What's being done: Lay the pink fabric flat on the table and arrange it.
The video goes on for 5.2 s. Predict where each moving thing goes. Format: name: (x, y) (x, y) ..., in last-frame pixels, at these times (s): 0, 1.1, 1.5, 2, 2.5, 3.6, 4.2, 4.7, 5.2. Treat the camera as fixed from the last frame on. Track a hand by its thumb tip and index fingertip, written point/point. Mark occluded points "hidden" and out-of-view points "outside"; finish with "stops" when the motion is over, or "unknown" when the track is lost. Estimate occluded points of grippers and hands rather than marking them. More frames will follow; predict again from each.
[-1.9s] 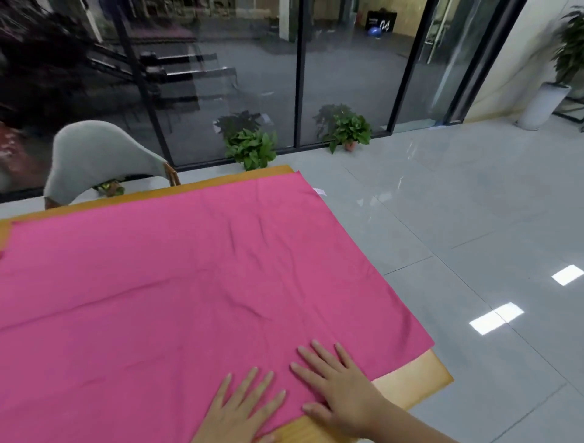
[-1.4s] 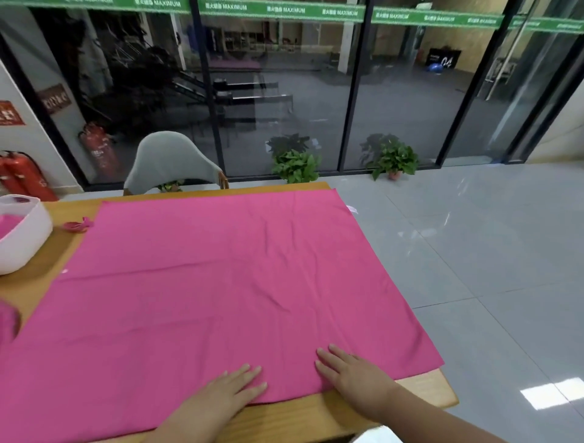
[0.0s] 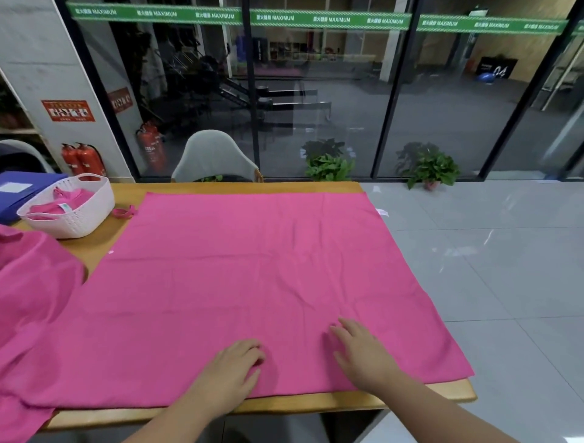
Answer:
pink rectangular fabric: (242, 279) (250, 252) (251, 251) (252, 263) (249, 276) (255, 279) (256, 283) (252, 280) (250, 282)
left hand: (258, 378)/(262, 369) (275, 262)/(268, 245) (281, 262)/(277, 247) (319, 339)/(317, 320) (316, 404)/(316, 400) (278, 379)/(318, 336) (271, 412)/(298, 371) (229, 401)/(266, 363) (243, 362)/(241, 365)
right hand: (334, 347)/(328, 327) (278, 262)/(277, 246) (347, 263)/(353, 249) (333, 314)/(330, 292) (396, 387)/(393, 357) (383, 398)/(361, 374) (338, 413)/(348, 382) (397, 437)/(374, 381) (391, 365)/(375, 352)

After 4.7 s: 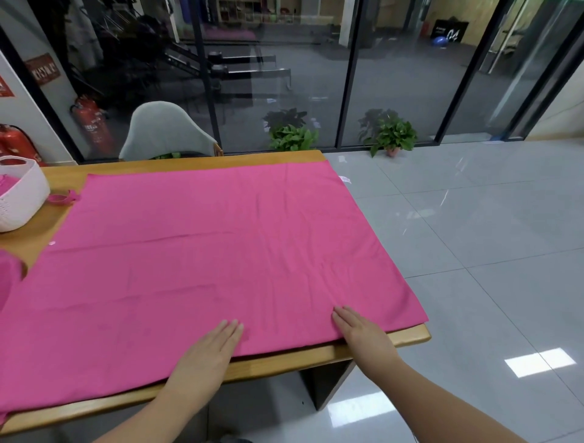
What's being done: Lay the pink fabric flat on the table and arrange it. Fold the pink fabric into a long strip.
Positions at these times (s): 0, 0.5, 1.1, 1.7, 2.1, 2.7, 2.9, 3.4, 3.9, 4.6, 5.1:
pink rectangular fabric: (214, 256) (210, 255) (224, 269) (226, 248) (227, 226) (233, 231) (229, 234) (221, 269) (231, 290) (229, 260) (232, 262)
left hand: (204, 375)/(238, 335) (211, 337)/(211, 340) (211, 342)/(192, 358) (201, 252)/(188, 267) (210, 196)/(204, 202) (202, 234)/(187, 235) (196, 242)/(183, 238) (184, 283)/(173, 264) (183, 310)/(170, 303) (225, 224)/(224, 229) (238, 218)/(231, 220)
right hand: (364, 381)/(342, 337) (356, 320)/(341, 310) (353, 321)/(368, 314) (376, 237)/(388, 243) (358, 191)/(359, 190) (323, 230)/(323, 204) (281, 237)/(283, 228) (290, 273)/(294, 269) (314, 296)/(311, 271) (371, 208)/(372, 214) (366, 206)/(366, 212)

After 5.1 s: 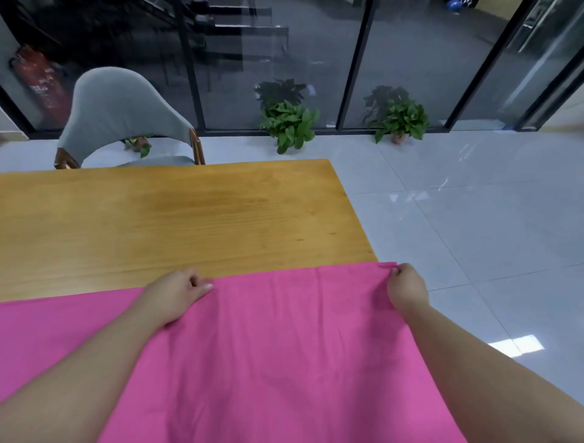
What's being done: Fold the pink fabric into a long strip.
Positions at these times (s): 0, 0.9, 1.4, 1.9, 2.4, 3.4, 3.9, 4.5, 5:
pink rectangular fabric: (196, 370) (192, 371) (161, 409) (174, 413) (175, 437) outside outside outside outside
left hand: (208, 286)/(198, 293) (221, 287)/(206, 276) outside/(243, 415) outside outside outside outside outside outside
right hand: (399, 269)/(397, 273) (361, 303)/(355, 284) outside/(343, 403) outside outside (46, 419)/(38, 365) (8, 422)/outside outside (21, 406)/(62, 369)

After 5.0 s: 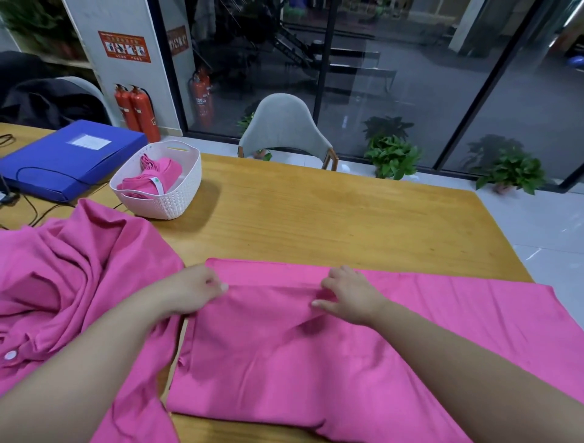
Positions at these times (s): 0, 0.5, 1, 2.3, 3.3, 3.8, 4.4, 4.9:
pink rectangular fabric: (388, 347) (377, 335) (381, 333) (382, 358) (374, 356) (376, 350) (373, 346) (383, 354)
left hand: (227, 285)/(211, 295) (211, 256)/(210, 262) (216, 252)/(204, 254) (185, 344)/(169, 364) (268, 361)/(265, 319) (236, 312)/(235, 300) (249, 289)/(246, 265) outside/(241, 394)
right hand: (311, 300)/(321, 288) (314, 262)/(325, 266) (314, 277)/(327, 268) (312, 385)/(303, 343) (296, 348)/(293, 311) (368, 297)/(375, 279) (381, 286)/(383, 264) (299, 438)/(287, 393)

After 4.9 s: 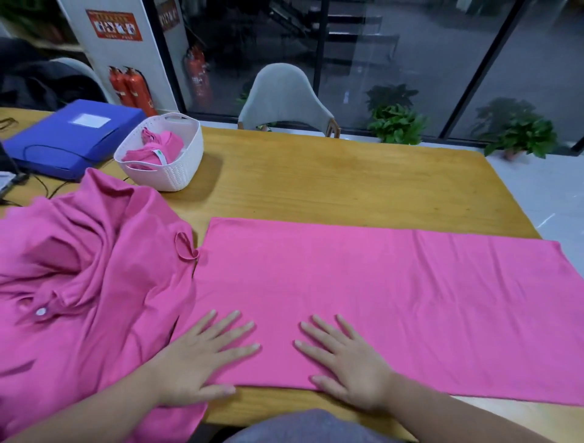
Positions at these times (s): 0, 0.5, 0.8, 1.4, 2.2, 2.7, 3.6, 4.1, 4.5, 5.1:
pink rectangular fabric: (388, 301) (385, 303) (382, 305) (386, 306) (401, 305) (408, 305) (412, 294) (444, 309) (456, 295) (410, 283)
left hand: (235, 389)/(255, 343) (240, 369)/(242, 360) (318, 353)/(317, 329) (406, 318)/(388, 300) (410, 316)/(394, 293) (475, 377)/(481, 341) (454, 391)/(485, 365) (487, 341)/(471, 352) (494, 284)/(477, 295) (451, 263)/(422, 271)
right hand: (311, 377)/(297, 341) (317, 354)/(311, 332) (379, 340)/(374, 300) (450, 351)/(428, 325) (438, 258)/(429, 236) (548, 323)/(526, 293) outside/(575, 370) outside outside outside

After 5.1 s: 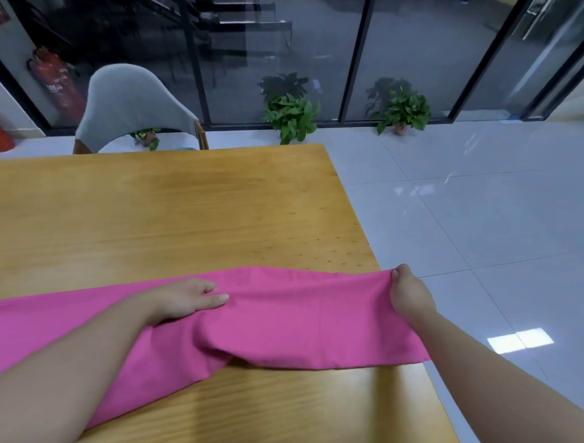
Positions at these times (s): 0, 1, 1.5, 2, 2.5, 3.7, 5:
pink rectangular fabric: (196, 329) (190, 334) (169, 341) (101, 357) (133, 331) (144, 323) (151, 333)
left hand: (235, 295)/(214, 308) (73, 369)/(54, 375) outside outside outside outside (123, 324)/(120, 317)
right hand: (399, 270)/(397, 279) (206, 315)/(225, 308) (47, 371)/(79, 356) (9, 353)/(21, 357) (42, 281)/(58, 284) (106, 279)/(134, 280) (239, 276)/(246, 294)

